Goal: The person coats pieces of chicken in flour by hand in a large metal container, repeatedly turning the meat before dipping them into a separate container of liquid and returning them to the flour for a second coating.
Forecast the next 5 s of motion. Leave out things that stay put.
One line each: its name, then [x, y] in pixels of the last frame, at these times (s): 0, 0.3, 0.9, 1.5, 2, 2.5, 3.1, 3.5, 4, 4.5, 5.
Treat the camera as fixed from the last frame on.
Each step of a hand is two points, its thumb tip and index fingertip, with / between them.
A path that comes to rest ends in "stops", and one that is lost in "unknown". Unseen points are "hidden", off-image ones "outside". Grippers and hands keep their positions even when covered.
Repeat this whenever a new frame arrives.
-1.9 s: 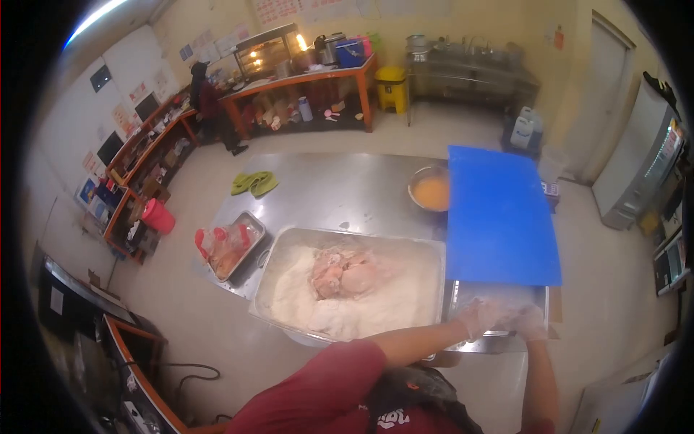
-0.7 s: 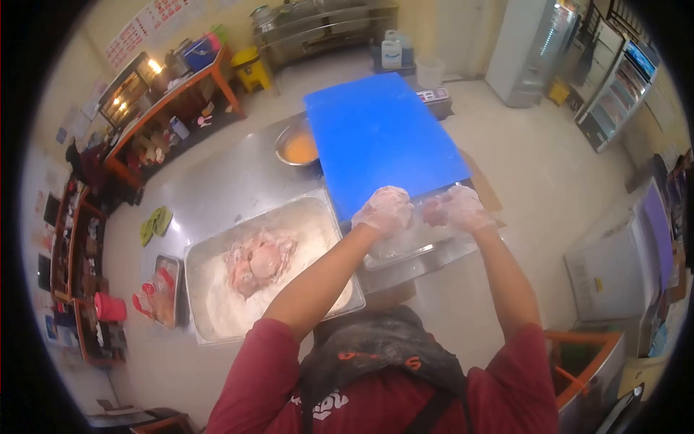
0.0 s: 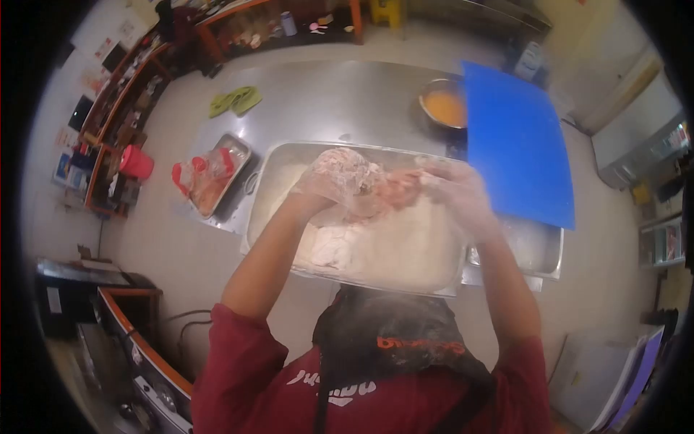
chicken piece: [402, 187] [332, 167] [332, 167] [332, 167] [332, 167] [332, 167] hidden hidden hidden hidden hidden
chicken piece: hidden hidden hidden [315, 242] [315, 242] [319, 238] [482, 221] [502, 243] [492, 239] [503, 234] [427, 217]
chicken piece: hidden hidden hidden hidden hidden [427, 239] [521, 240] [531, 254] [516, 253] [542, 245] [518, 234]
left hand: [360, 188]/[368, 173] [314, 240]/[312, 229] [353, 244]/[362, 240] [321, 239]/[322, 235] [309, 251]/[313, 248] [324, 240]/[323, 241] [495, 240]/[500, 238] [511, 251]/[513, 243] [502, 247]/[499, 241] [518, 246]/[513, 243] [442, 223]/[457, 227]
right hand: [431, 178]/[423, 167] [364, 254]/[371, 249] [382, 260]/[387, 251] [389, 270]/[396, 255] [409, 250]/[413, 243] [422, 235]/[425, 235] [536, 247]/[529, 244] [536, 252]/[538, 247] [539, 251]/[541, 245] [561, 245]/[561, 240] [532, 223]/[529, 223]

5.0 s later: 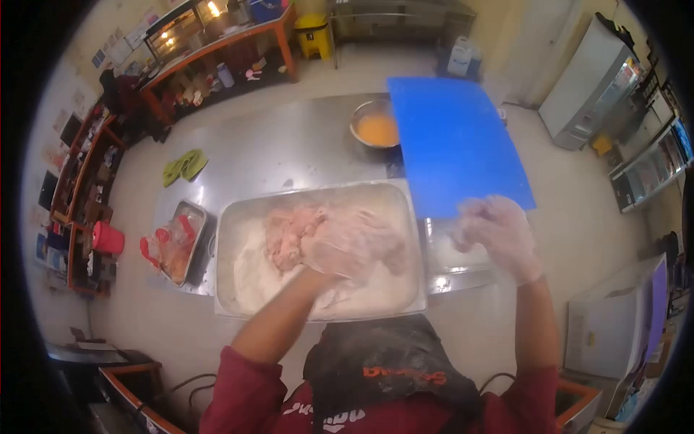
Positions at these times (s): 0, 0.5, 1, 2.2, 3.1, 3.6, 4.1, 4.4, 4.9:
chicken piece: [374, 243] [316, 244] [316, 244] [316, 244] [316, 244] [316, 244] [316, 244] hidden hidden
chicken piece: [466, 235] [354, 240] [354, 240] [354, 240] [354, 240] [354, 240] [354, 240] [354, 240] hidden
chicken piece: hidden [296, 286] [297, 287] [439, 228] [464, 239] [463, 237] [331, 302] hidden hidden
chicken drumstick: hidden [329, 292] [333, 290] [483, 236] [493, 240] [498, 236] [398, 282] [349, 296] [349, 296]
left hand: [380, 248]/[398, 248] [285, 305]/[287, 295] [304, 279]/[302, 276] [437, 232]/[450, 228] [469, 242]/[467, 238] [472, 240]/[471, 238] [339, 306]/[342, 302] [255, 274]/[275, 276] [255, 243]/[266, 244]
right hand: [472, 223]/[469, 224] [351, 282]/[355, 281] [325, 290]/[329, 288] [489, 230]/[490, 238] [505, 232]/[507, 235] [512, 223]/[506, 231] [413, 268]/[406, 257] [276, 258]/[274, 253] [238, 243]/[238, 232]

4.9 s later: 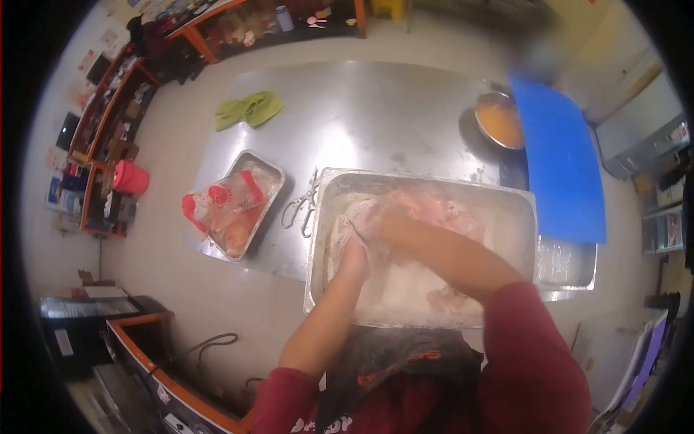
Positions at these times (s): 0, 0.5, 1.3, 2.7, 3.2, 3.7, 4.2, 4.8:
pile of chicken pieces: [428, 215] [428, 232] [420, 278] [424, 276] [433, 280] [425, 266] [435, 263] [439, 265]
left hand: [358, 226]/[363, 225] [371, 193]/[371, 196] [384, 228]/[384, 225] [404, 238]/[403, 232] [432, 277]/[435, 273] [391, 259]/[387, 250] [406, 238]/[413, 229] [417, 216]/[419, 213]
right hand: [345, 228]/[341, 212] [484, 255]/[485, 245] [490, 248]/[480, 245] [473, 248]/[465, 238] [459, 275]/[454, 262] [488, 263]/[487, 251] [474, 253]/[470, 242] [476, 234]/[469, 225]

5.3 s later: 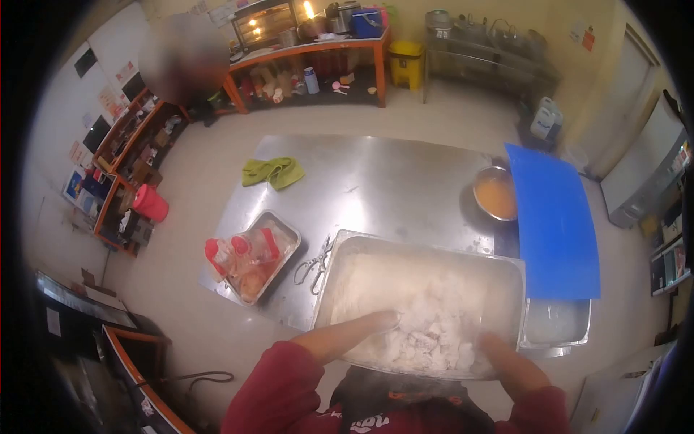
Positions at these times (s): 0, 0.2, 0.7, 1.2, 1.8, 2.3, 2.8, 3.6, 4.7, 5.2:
pile of chicken pieces: [428, 339] [427, 327] [423, 332] [417, 323] [424, 329] [423, 331] [409, 323] [421, 319] [429, 318] [412, 316]
left hand: [416, 317]/[419, 315] [419, 311]/[424, 311] [416, 311]/[414, 310] [400, 280]/[402, 283] [414, 279]/[412, 284] [428, 305]/[428, 314] [396, 301]/[391, 296] [381, 286]/[383, 283] [419, 292]/[426, 300] [414, 274]/[415, 273]
right hand: [451, 330]/[450, 322] [457, 328]/[455, 320] [456, 323]/[453, 319] [478, 301]/[477, 294] [473, 307]/[471, 294] [441, 316]/[437, 314] [469, 316]/[469, 313] [475, 299]/[473, 291] [468, 306]/[460, 297] [433, 280]/[428, 275]

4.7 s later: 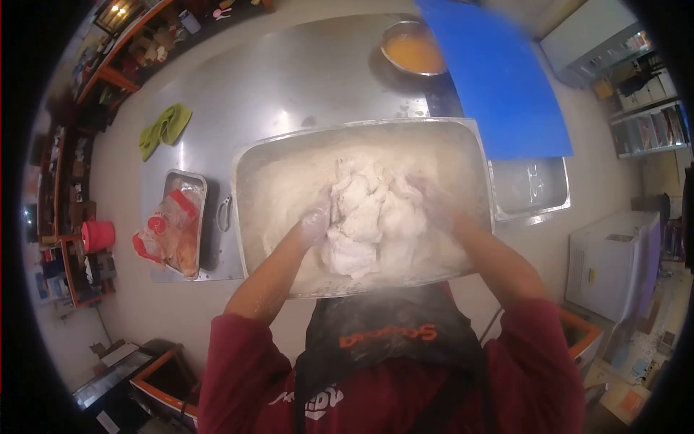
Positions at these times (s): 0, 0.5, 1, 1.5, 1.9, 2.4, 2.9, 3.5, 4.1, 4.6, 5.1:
pile of chicken pieces: [369, 215] [353, 217] [359, 216] [352, 220] [374, 219] [371, 229] [352, 215] [358, 209] [354, 205] [350, 234] [361, 213]
left hand: [344, 187]/[360, 193] [337, 166]/[339, 164] unknown
right hand: [412, 187]/[401, 178] [361, 166]/[354, 162] [405, 203]/[401, 200] [388, 186]/[379, 171] [415, 209]/[415, 205] [405, 197]/[399, 194] [437, 201]/[436, 198] [403, 205]/[401, 208] [373, 163]/[367, 164] [398, 205]/[395, 194] [418, 208]/[417, 202]

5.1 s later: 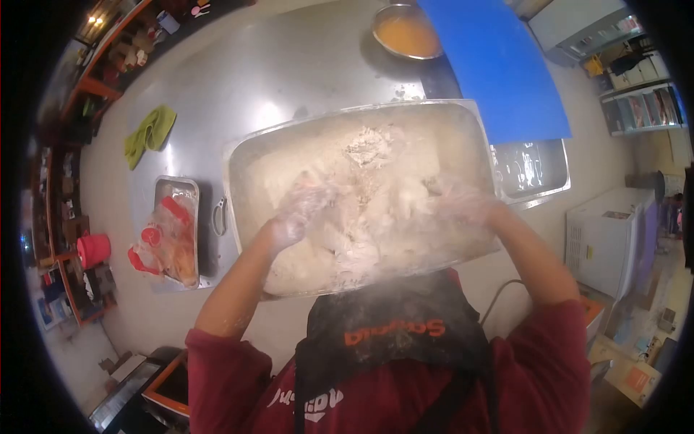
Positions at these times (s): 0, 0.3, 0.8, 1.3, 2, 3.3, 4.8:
left hand: [330, 190]/[328, 185] [334, 189]/[343, 195] [304, 195]/[320, 179] [332, 156]/[345, 156] [351, 191]/[369, 190] [295, 164]/[303, 156] [293, 171]/[296, 164]
right hand: [428, 198]/[424, 191] [410, 202]/[408, 192] [426, 173]/[416, 166] [387, 152]/[383, 155] [410, 199]/[399, 190] [419, 152]/[418, 145] [417, 155]/[409, 156]

